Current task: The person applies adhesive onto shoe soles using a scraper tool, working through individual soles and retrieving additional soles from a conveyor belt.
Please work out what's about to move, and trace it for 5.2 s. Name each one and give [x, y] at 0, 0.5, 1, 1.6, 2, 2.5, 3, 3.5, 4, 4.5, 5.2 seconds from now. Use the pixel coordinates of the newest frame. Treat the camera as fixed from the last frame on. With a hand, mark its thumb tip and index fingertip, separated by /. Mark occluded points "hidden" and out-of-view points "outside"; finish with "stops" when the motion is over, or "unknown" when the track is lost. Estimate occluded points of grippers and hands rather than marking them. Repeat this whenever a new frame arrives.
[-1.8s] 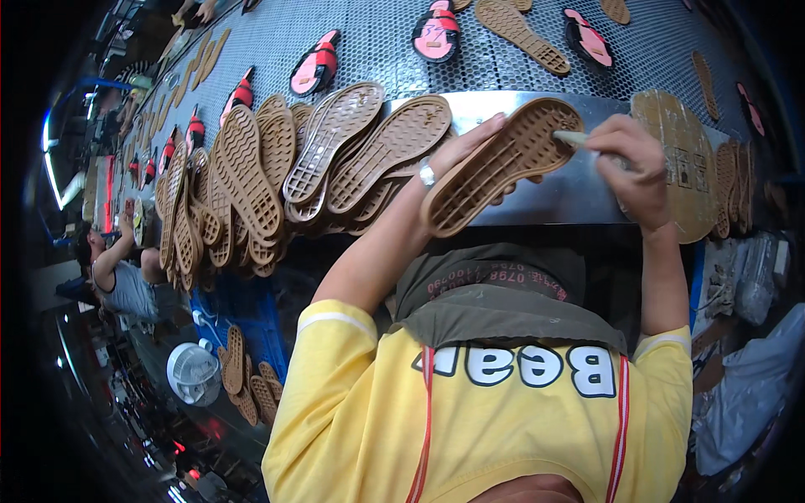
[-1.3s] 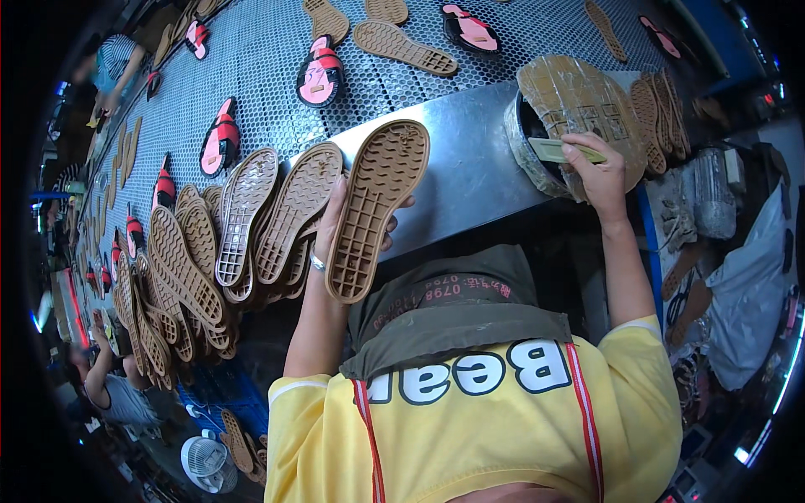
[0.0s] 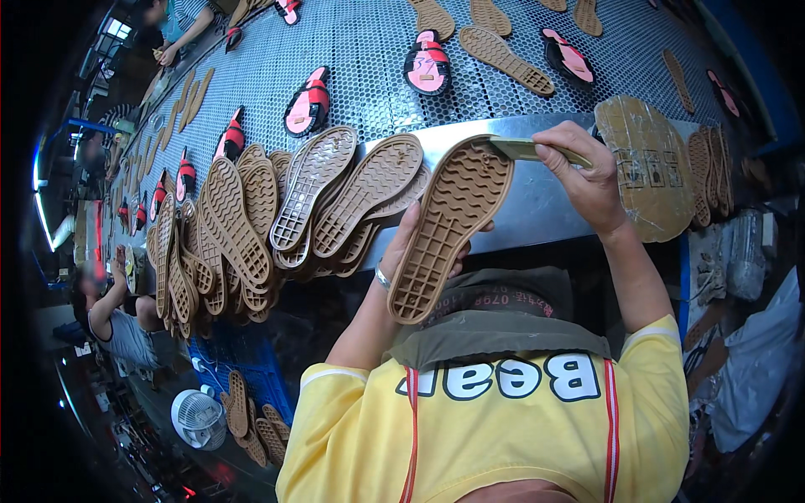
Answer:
tan rubber shoe sole: [449, 226] [461, 190] [459, 198] [443, 162] [457, 184] [453, 192] [458, 196] [462, 198] [460, 187] [447, 184] [447, 194]
pale green glue scraper: [535, 151] [548, 143] [528, 134] [486, 251] [495, 153] [529, 184] [621, 189] [598, 183] [505, 197] [492, 245] [451, 270]
left hand: [410, 196]/[468, 194] [415, 172]/[466, 161] [415, 179]/[470, 170] [409, 134]/[454, 129] [419, 153]/[467, 146] [416, 163]/[461, 160] [422, 168]/[473, 162] [423, 168]/[476, 164] [427, 165]/[466, 163] [412, 161]/[458, 152] [413, 170]/[462, 165]
right hand: [541, 154]/[535, 144] [548, 139]/[546, 132] [533, 134]/[529, 124] [493, 244]/[499, 247] [516, 155]/[510, 147] [551, 194]/[548, 183] [633, 184]/[631, 177] [618, 178]/[610, 169] [515, 193]/[512, 188] [509, 245]/[498, 235] [483, 277]/[470, 273]

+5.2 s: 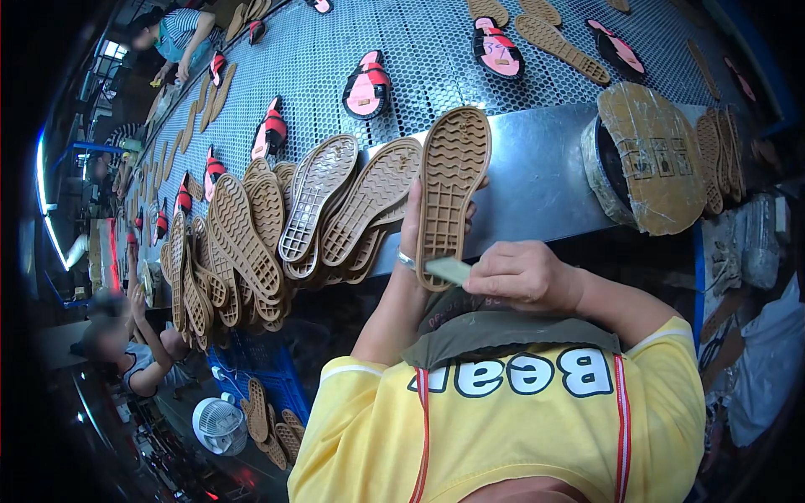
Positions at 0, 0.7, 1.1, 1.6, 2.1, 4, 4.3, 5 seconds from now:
tan rubber shoe sole: [450, 196] [455, 202] [452, 192] [448, 210] [450, 207] [466, 223] [472, 221] [474, 207]
pale green glue scraper: [458, 273] [474, 153] [444, 281] [529, 107] [465, 252] [574, 161] hidden hidden
left hand: [413, 175]/[463, 166] [412, 178]/[466, 168] [411, 169]/[463, 154] [405, 185]/[462, 175] [408, 183]/[457, 174] [431, 199]/[478, 198] [435, 195]/[483, 194] [431, 182]/[480, 176]
right hand: [489, 280]/[474, 277] [499, 179]/[483, 162] [473, 289]/[458, 281] [540, 113]/[533, 103] [492, 235]/[484, 224] [526, 173]/[507, 130] [527, 175]/[519, 135] [522, 210]/[506, 164]

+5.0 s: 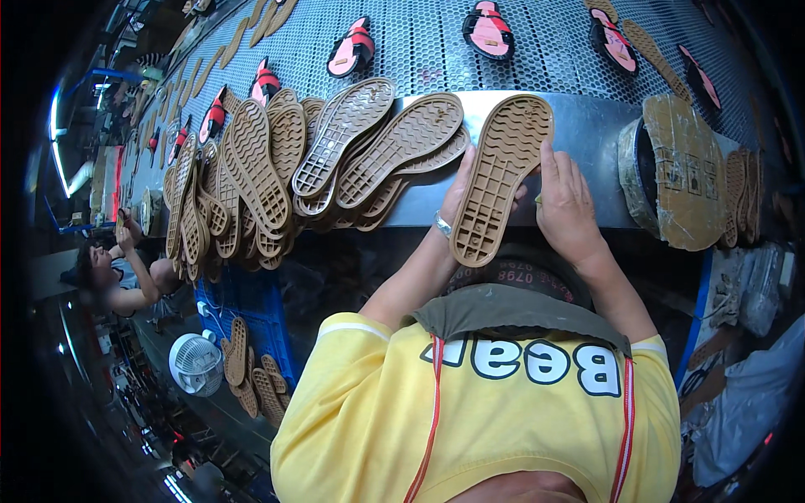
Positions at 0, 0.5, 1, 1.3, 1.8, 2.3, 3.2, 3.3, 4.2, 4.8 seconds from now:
tan rubber shoe sole: [501, 177] [484, 159] [509, 147] [567, 20] stops
pale green glue scraper: hidden hidden [522, 211] [660, 174] [511, 139] [494, 138] [522, 142] [525, 141] [515, 144] [505, 144]
tan rubber shoe sole: [230, 101] [230, 101] [230, 101] [230, 101] [230, 101] [230, 101] [230, 101] [233, 90] [234, 77] [223, 43]
small stack of tan soles: [399, 151] [399, 151] [399, 151] [399, 151] [412, 141] [408, 144] [330, 146] stops
left hand: [467, 141]/[516, 146] [445, 123]/[499, 116] [484, 107]/[528, 111] [526, 1]/[531, 13] [404, 169]/[395, 138] [401, 173]/[401, 148] [283, 90]/[278, 88] [284, 94]/[280, 92] [277, 77]/[263, 84] [274, 69]/[246, 61]
right hand: [552, 189]/[546, 140] [571, 183]/[564, 140] [544, 213]/[541, 184] [691, 176]/[682, 139] [464, 153]/[438, 132] [450, 160]/[427, 141] [465, 154]/[451, 132] [467, 158]/[453, 135] [471, 168]/[451, 144] [462, 166]/[441, 143]

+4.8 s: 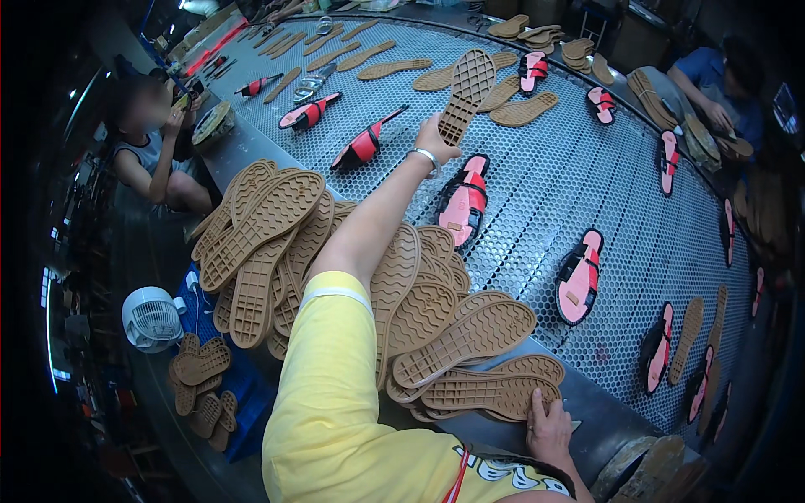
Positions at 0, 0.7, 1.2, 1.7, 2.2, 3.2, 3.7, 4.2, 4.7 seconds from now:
pale green glue scraper: [575, 425] [565, 423] [558, 418] [562, 406] [538, 382] [528, 389] [524, 385] stops
tan rubber shoe sole: [465, 98] [468, 116] [475, 127] [481, 120] [475, 120] [433, 104] [437, 100] [431, 103] [449, 133]
left hand: [458, 156]/[439, 113] [464, 154]/[453, 143] [465, 156]/[466, 150] [462, 156]/[456, 140] [459, 155]/[451, 138] [411, 108]/[443, 117] [397, 98]/[451, 115] [406, 106]/[447, 118] [460, 151]/[452, 149]
right hand: [533, 416]/[537, 391] [526, 411]/[531, 387] [517, 407]/[522, 384] [519, 397]/[521, 370] [492, 372]/[491, 344] [483, 377]/[487, 349] [480, 375]/[483, 347] [479, 370]/[481, 344] [480, 368]/[481, 341]

